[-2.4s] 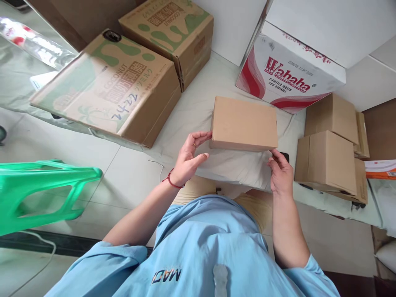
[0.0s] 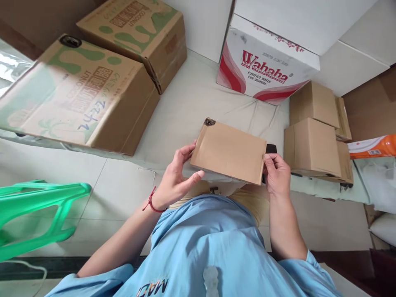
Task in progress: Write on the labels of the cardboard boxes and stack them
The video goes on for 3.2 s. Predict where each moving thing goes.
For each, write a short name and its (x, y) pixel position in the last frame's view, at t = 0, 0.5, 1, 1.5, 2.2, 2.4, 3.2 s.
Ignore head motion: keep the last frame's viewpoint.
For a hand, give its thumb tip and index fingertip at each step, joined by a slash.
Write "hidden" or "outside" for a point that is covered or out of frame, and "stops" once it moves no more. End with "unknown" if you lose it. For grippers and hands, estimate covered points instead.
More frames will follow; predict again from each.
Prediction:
small plain cardboard box: (230, 152) (231, 151) (235, 156) (239, 155) (234, 156) stops
black and white pen: hidden hidden (295, 177) (332, 206) (240, 115) (239, 114) (231, 118)
left hand: (201, 173)/(196, 148) (209, 172)/(215, 158) (215, 177)/(217, 167) (222, 165)/(228, 161) (219, 167)/(226, 163) stops
right hand: (266, 154)/(264, 160) (299, 186)/(297, 184) (297, 180)/(296, 178) (329, 197)/(321, 194) (224, 108)/(220, 114) (220, 114)/(224, 120) (211, 120)/(216, 130)

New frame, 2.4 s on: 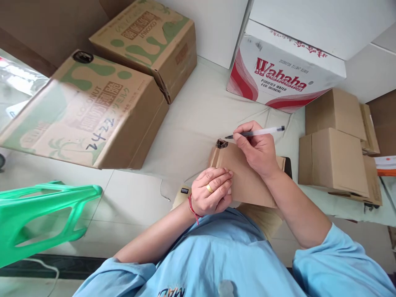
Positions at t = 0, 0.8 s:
black and white pen: (255, 133) (245, 136)
right hand: (234, 133)/(237, 137) (224, 139)/(228, 146)

